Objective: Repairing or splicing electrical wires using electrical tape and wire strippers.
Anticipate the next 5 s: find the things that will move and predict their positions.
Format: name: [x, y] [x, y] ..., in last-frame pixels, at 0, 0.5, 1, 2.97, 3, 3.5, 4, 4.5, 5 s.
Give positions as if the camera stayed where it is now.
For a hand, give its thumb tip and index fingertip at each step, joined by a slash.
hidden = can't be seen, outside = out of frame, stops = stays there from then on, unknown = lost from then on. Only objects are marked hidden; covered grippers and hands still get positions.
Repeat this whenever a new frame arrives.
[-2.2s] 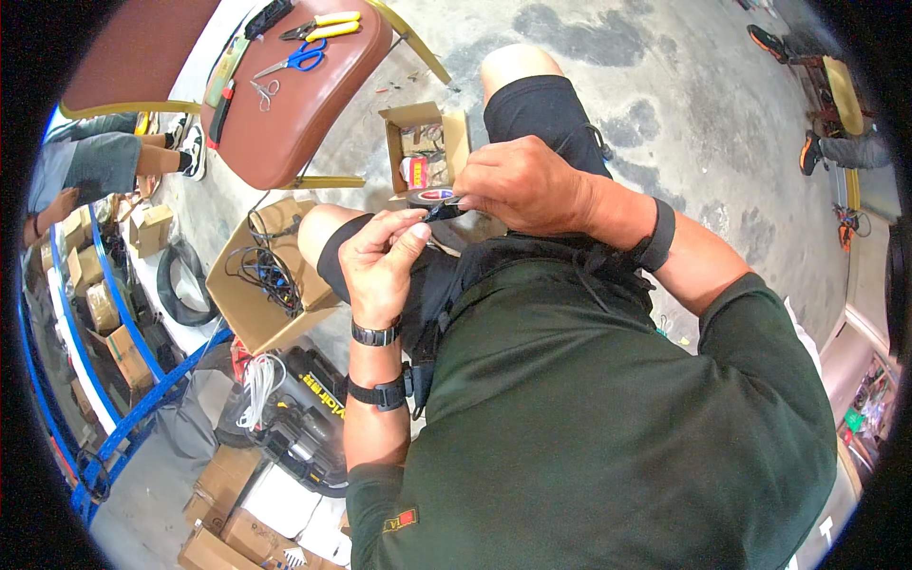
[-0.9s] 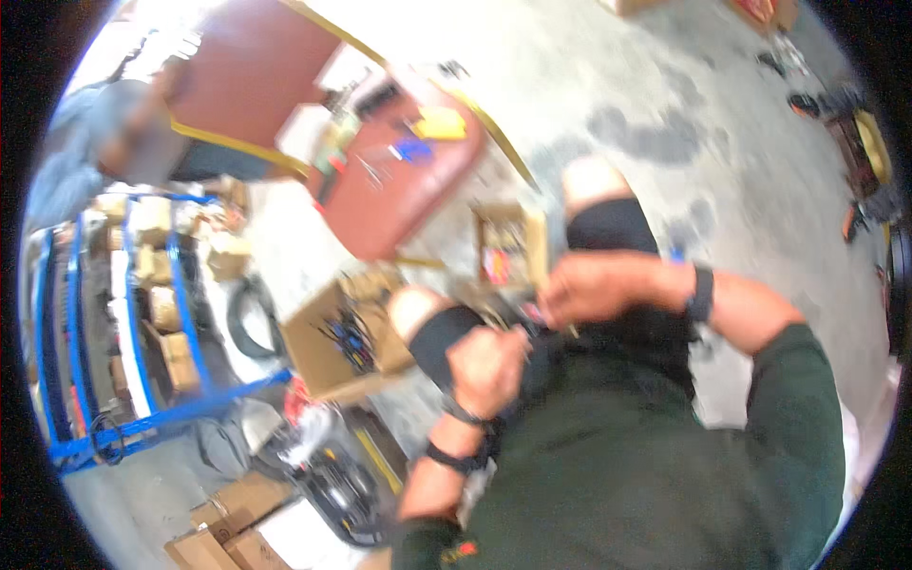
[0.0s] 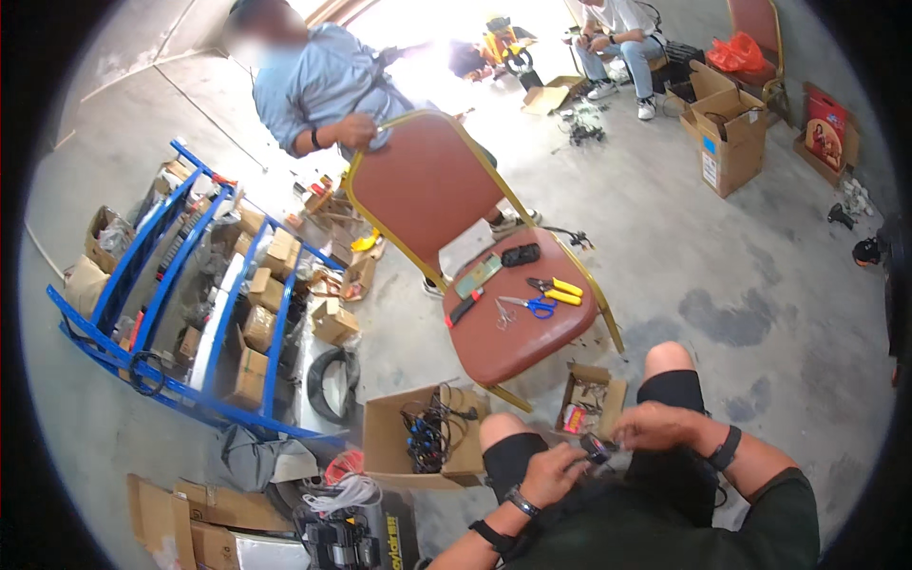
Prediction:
black electrical tape roll: [596, 447] [605, 444] [609, 455] [604, 468] [602, 468] [596, 450] [594, 451] [590, 446] [591, 434]
black spliced cable: [598, 456] [623, 444] hidden [599, 460] [598, 459] [595, 452] [591, 460] [593, 459] [596, 452]
right hand: [623, 450]/[615, 441] [757, 522]/[833, 163] [713, 436]/[787, 281] [614, 460]/[607, 455] [614, 462]/[607, 457] [622, 450]/[613, 441] [612, 459]/[607, 454] [607, 461]/[602, 457] [608, 453]/[603, 446]

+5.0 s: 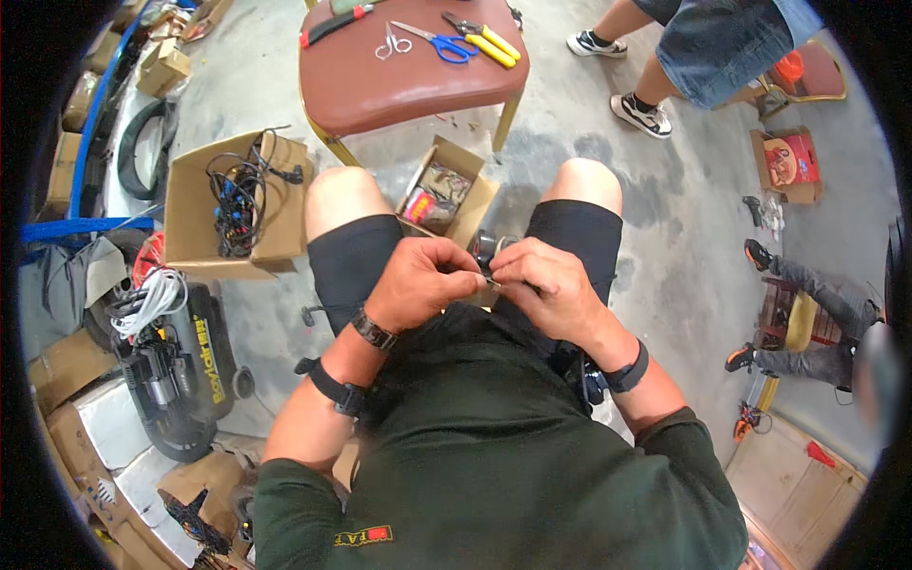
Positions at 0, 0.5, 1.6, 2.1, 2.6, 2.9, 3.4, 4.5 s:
black electrical tape roll: [486, 251] [490, 252] [489, 252] [490, 266] [490, 279] [491, 288] [484, 273] [496, 270]
left hand: [477, 281]/[476, 276] [481, 277]/[480, 274] [485, 283]/[479, 279] [476, 286]/[472, 280] [455, 284]/[447, 289] [474, 277]/[470, 278] [474, 272]/[471, 272] [485, 262]/[491, 253]
right hand: [505, 287]/[506, 277] [516, 284]/[506, 271] [508, 286]/[500, 273] [489, 286]/[493, 287] [477, 301]/[481, 298] [508, 292]/[507, 287] [498, 298]/[501, 296] [515, 292]/[510, 268]

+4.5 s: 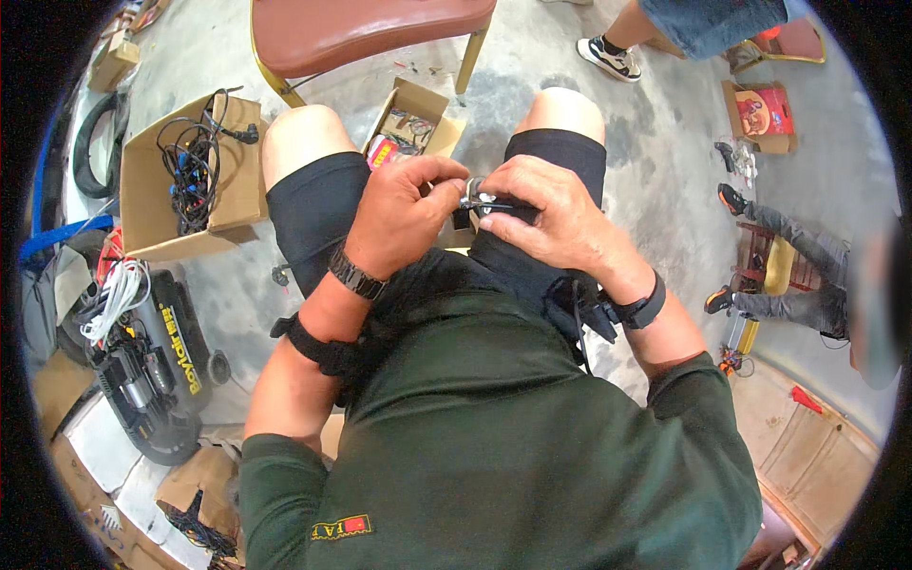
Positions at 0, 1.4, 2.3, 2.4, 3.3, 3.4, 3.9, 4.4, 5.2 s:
black spliced cable: [473, 204] [472, 204] [478, 208] [475, 209] [463, 208] [463, 204] [461, 212] [459, 216] [469, 205]
left hand: [459, 187]/[465, 178] [456, 193]/[458, 192] [460, 178]/[465, 162] [459, 177]/[465, 161] [442, 176]/[457, 154] [442, 175]/[455, 153] [446, 176]/[464, 152] [446, 176]/[463, 162] [449, 162]/[461, 150]
right hand: [495, 218]/[487, 191] [492, 201]/[490, 199] [522, 199]/[504, 179] [508, 211]/[489, 190] [480, 193]/[503, 188] [477, 186]/[503, 189] [500, 196]/[470, 204] [496, 216]/[484, 205] [516, 195]/[481, 181]

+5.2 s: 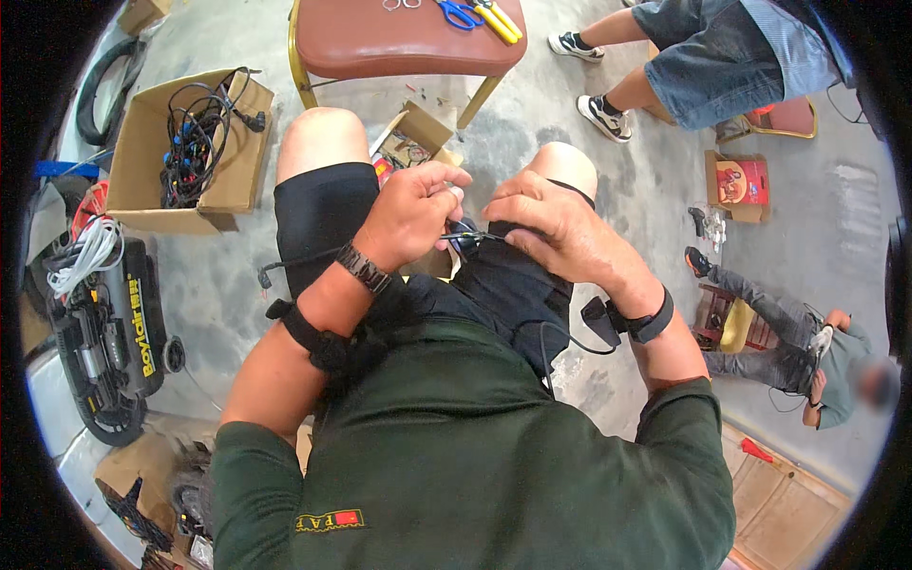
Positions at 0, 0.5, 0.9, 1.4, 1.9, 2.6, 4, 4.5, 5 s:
black electrical tape roll: [465, 237] [458, 241] [454, 235] [464, 229] [474, 209] [455, 189] [418, 196] [421, 201] [429, 210]
black spliced cable: [472, 237] [454, 240] [453, 238] [470, 226] [484, 214] [474, 143] [444, 163] [444, 164] [438, 176]
left hand: [459, 193]/[470, 184] [460, 190]/[470, 193] [455, 175]/[467, 190] [460, 166]/[466, 184] [459, 281]/[450, 270] [448, 156]/[458, 145] [414, 183]/[422, 165] [417, 172]/[421, 157] [429, 187]/[432, 176]
right hand: [517, 235]/[491, 217] [494, 249]/[474, 235] [488, 249]/[483, 233] [492, 239]/[489, 210] [520, 227]/[521, 224] [496, 160]/[486, 160] [467, 170]/[466, 173] [464, 171]/[462, 174] [492, 102]/[488, 95]

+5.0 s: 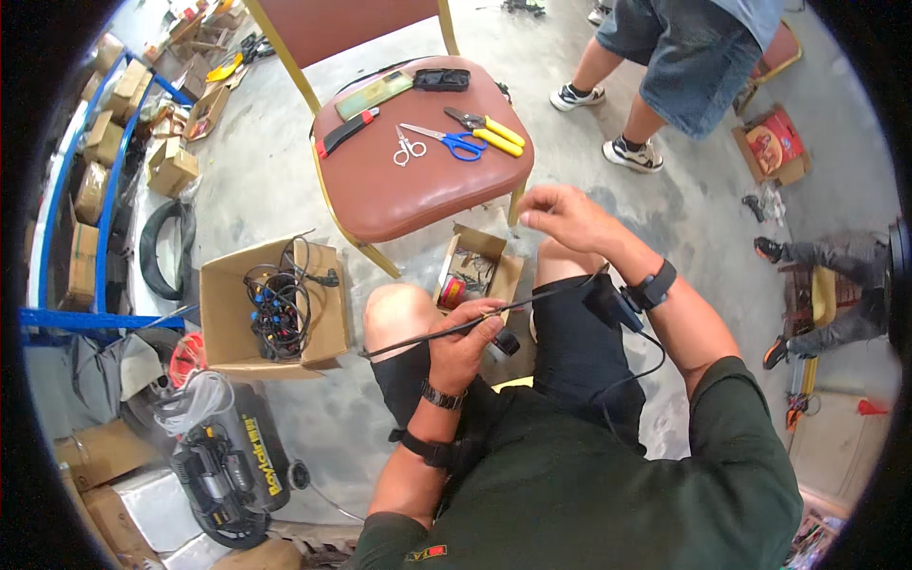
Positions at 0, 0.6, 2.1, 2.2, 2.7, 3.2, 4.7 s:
yellow-handled wire strippers: [486, 131] [492, 120] [548, 206] [527, 170] [464, 180] stops
left hand: [498, 321]/[497, 310] [506, 322]/[505, 309] [509, 309]/[515, 307] [509, 315]/[512, 311] [513, 310]/[516, 307] stops
right hand: [525, 222]/[520, 214] [511, 138]/[514, 127] [571, 212]/[561, 189] [547, 178]/[543, 160] [468, 185]/[457, 183] [490, 298]/[477, 292] [536, 288]/[506, 276]

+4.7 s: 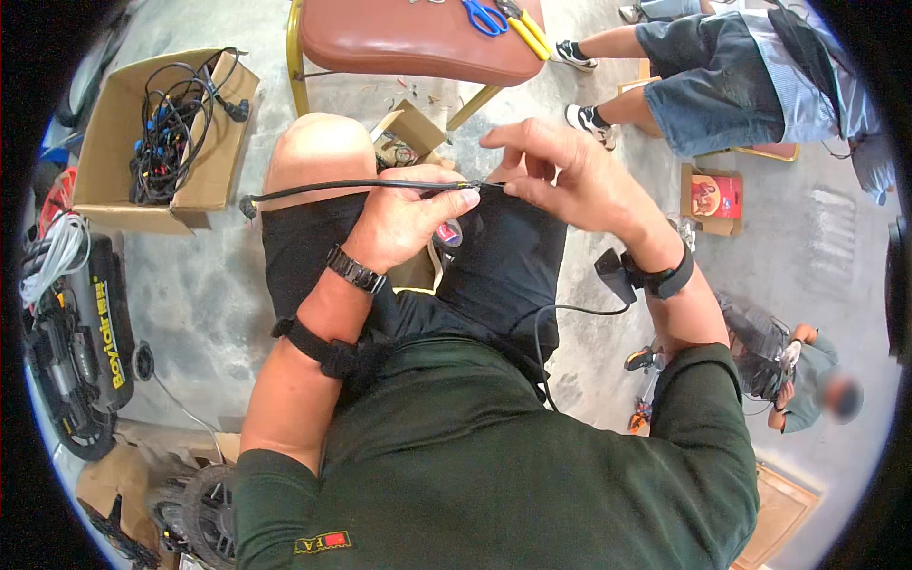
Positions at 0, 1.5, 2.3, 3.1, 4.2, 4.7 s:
right hand: [513, 184]/[491, 155] [512, 196]/[500, 182] [466, 180]/[472, 169] [500, 183]/[477, 169] [512, 198]/[505, 184] [469, 201]/[468, 182]

